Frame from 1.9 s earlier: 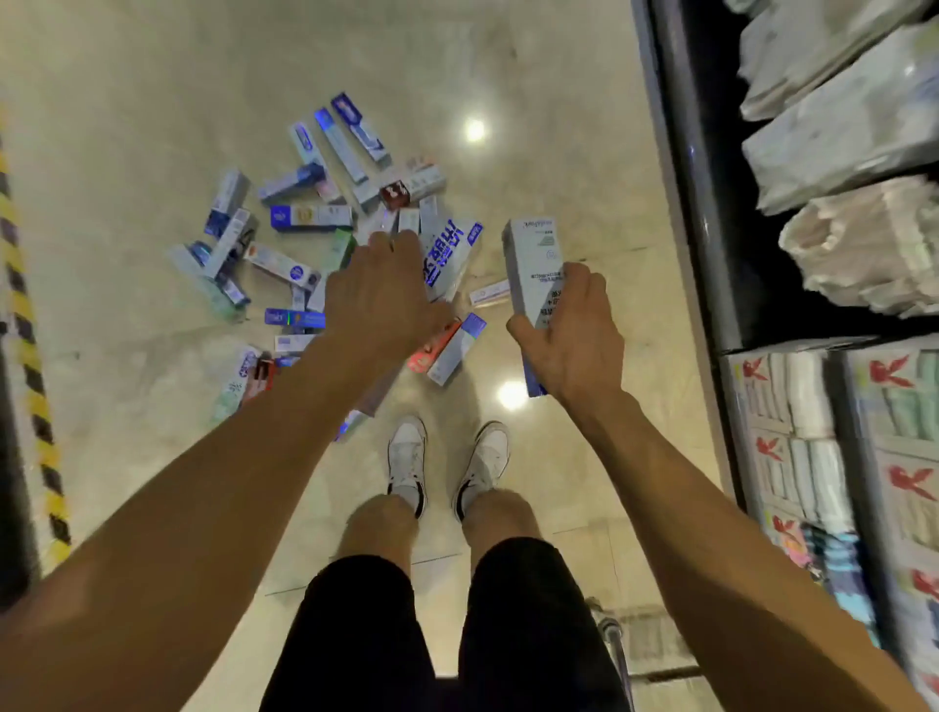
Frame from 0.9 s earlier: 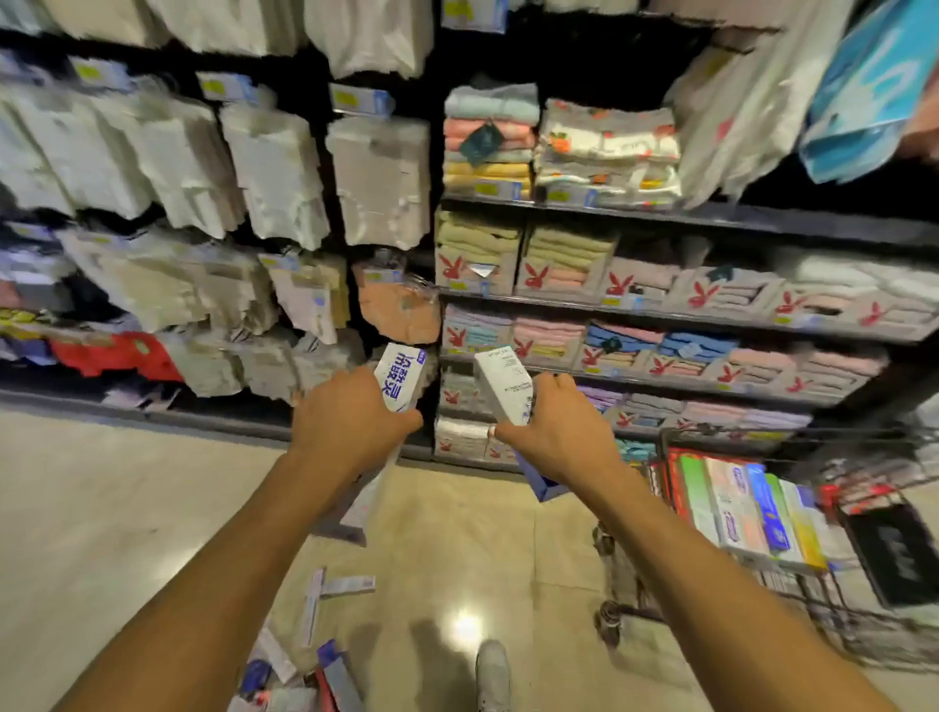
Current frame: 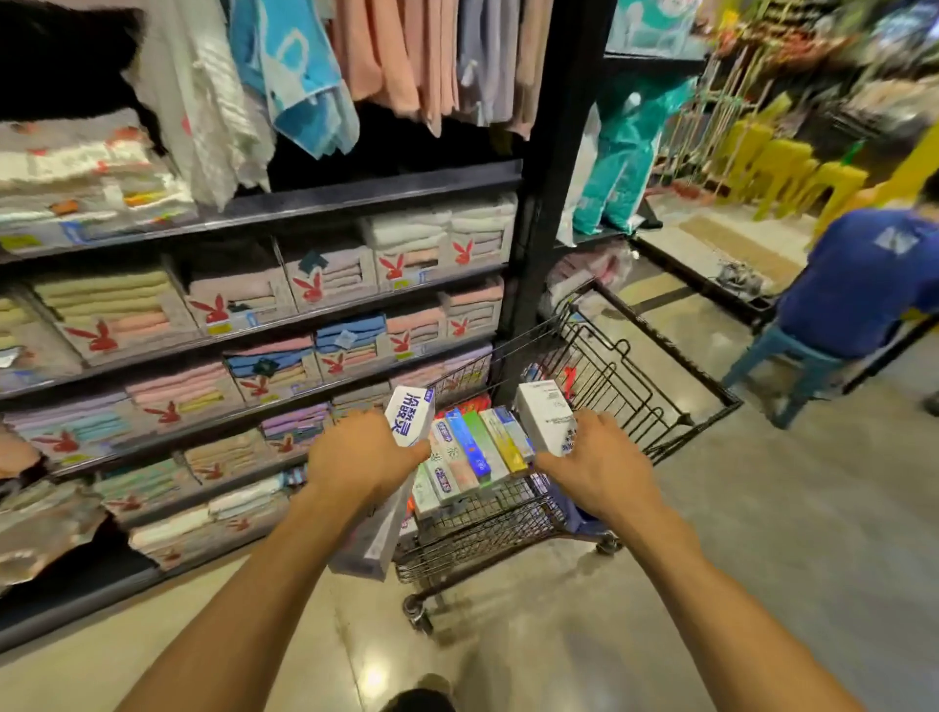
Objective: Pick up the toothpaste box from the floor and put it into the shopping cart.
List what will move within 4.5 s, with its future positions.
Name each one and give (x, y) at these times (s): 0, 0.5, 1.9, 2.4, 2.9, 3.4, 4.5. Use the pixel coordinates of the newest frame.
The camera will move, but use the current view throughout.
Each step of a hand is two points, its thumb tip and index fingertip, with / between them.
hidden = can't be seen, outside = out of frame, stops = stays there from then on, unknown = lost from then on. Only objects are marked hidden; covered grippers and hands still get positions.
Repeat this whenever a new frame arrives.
white toothpaste box with blue characters: (393, 458) (435, 387) (391, 464) (397, 478) stops
white and blue SP-4 toothpaste box: (556, 445) (547, 388) (484, 443) stops
left hand: (436, 435)/(390, 446) (466, 362)/(426, 367) (406, 448)/(387, 450) (434, 350)/(408, 346) (300, 453)/(237, 478) outside outside
right hand: (531, 452)/(570, 428) (534, 378)/(554, 364) (473, 427)/(479, 421) (465, 330)/(465, 318) (340, 375)/(327, 354) outside outside

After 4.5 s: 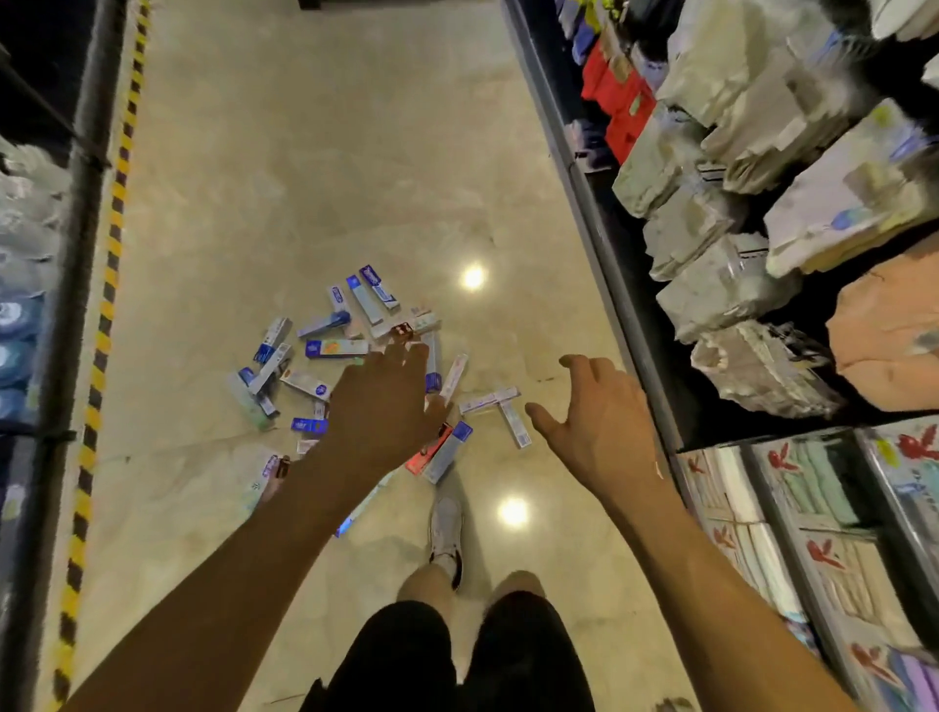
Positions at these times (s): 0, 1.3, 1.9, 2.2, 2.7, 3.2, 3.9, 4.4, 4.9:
silver toothpaste box with blue end: (448, 452) (453, 449) (454, 402) (463, 351) (543, 249) outside hidden outside outside
white toothpaste box with pink stripe: (489, 401) (491, 401) (504, 375) (537, 327) (675, 237) outside hidden hidden outside
left hand: (444, 391)/(420, 347) (453, 460)/(444, 446) (463, 414)/(443, 401) (478, 370)/(447, 349) (566, 277)/(520, 227) (935, 494)/(929, 394) unknown
right hand: (530, 402)/(565, 362) (494, 400)/(489, 396) (509, 387)/(515, 378) (539, 343)/(555, 331) (672, 271)/(700, 258) outside unknown

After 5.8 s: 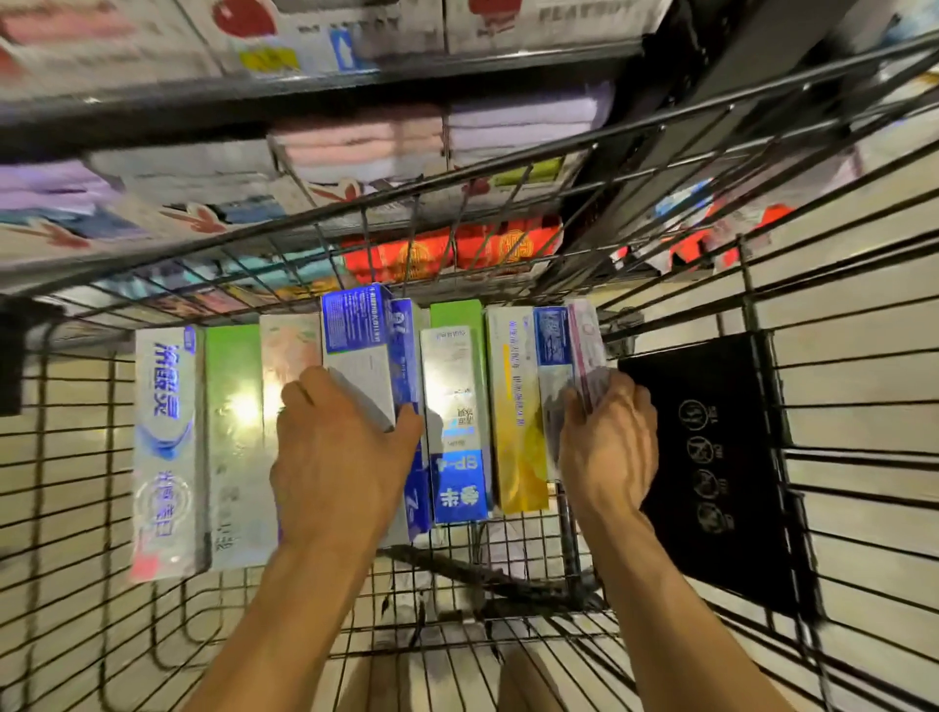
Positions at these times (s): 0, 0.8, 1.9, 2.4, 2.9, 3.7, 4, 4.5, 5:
silver toothpaste box with blue end: (364, 404) (350, 421) stops

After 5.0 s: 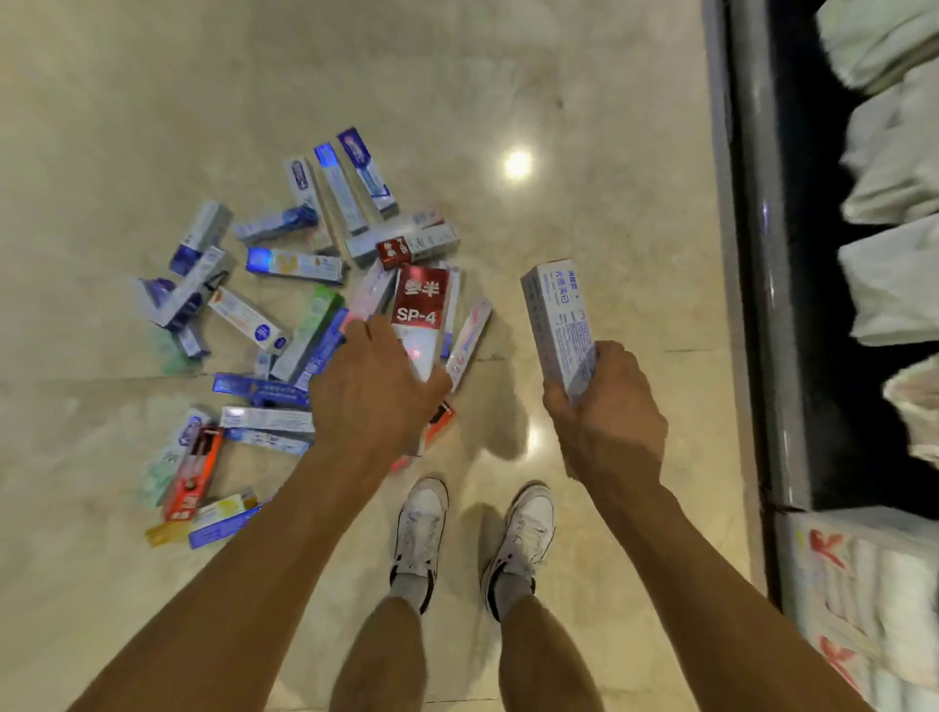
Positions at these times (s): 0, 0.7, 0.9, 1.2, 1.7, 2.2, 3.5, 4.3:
white and dark red SP-4 toothpaste box: (417, 338) hidden hidden hidden hidden hidden outside outside
white toothpaste box with small blue print: (565, 345) hidden hidden hidden hidden hidden outside outside

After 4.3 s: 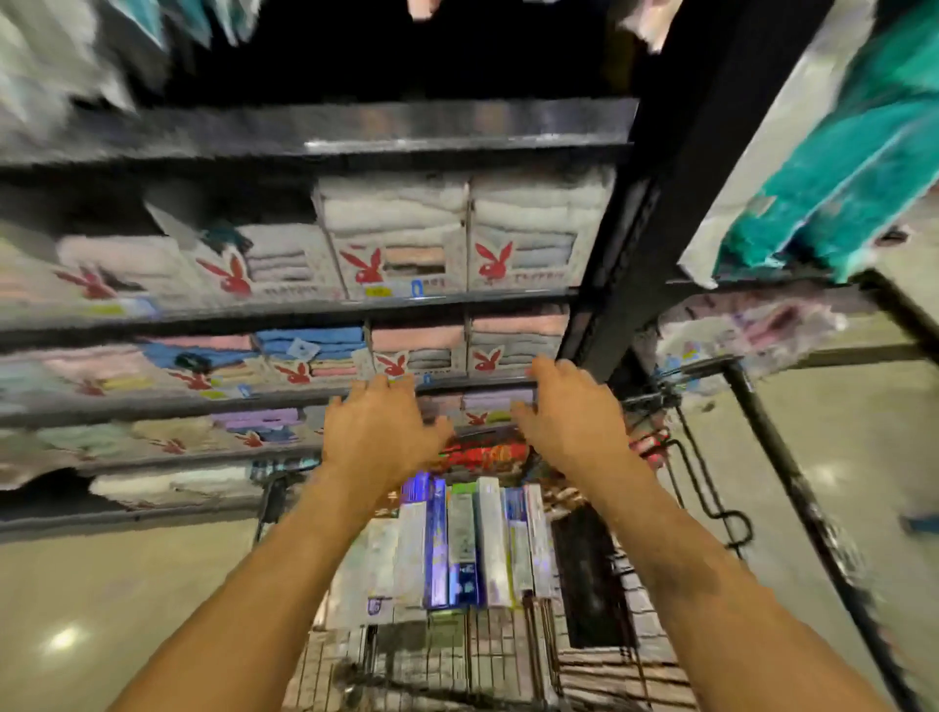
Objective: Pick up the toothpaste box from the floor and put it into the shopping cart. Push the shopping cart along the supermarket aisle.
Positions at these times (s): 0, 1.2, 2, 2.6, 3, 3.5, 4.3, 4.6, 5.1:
black wire shopping cart: (536, 580) (536, 580) (536, 580) (536, 580) (536, 580) (536, 580) (536, 580) (536, 580) (647, 553)

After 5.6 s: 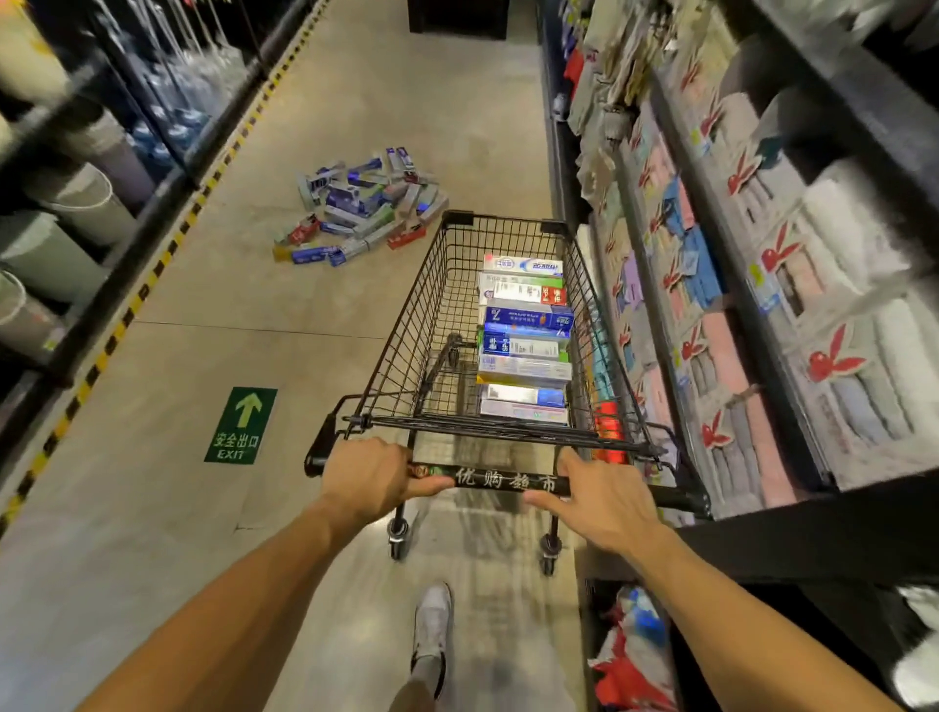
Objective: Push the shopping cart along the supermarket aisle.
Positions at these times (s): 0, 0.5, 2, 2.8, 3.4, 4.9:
black wire shopping cart: (503, 357) (509, 266) (521, 142) (510, 121) stops
left hand: (453, 488)/(393, 475) (473, 299)/(424, 302) (509, 98)/(474, 111) outside outside outside
right hand: (527, 496)/(566, 469) (527, 301)/(558, 300) (545, 96)/(567, 108) outside outside outside

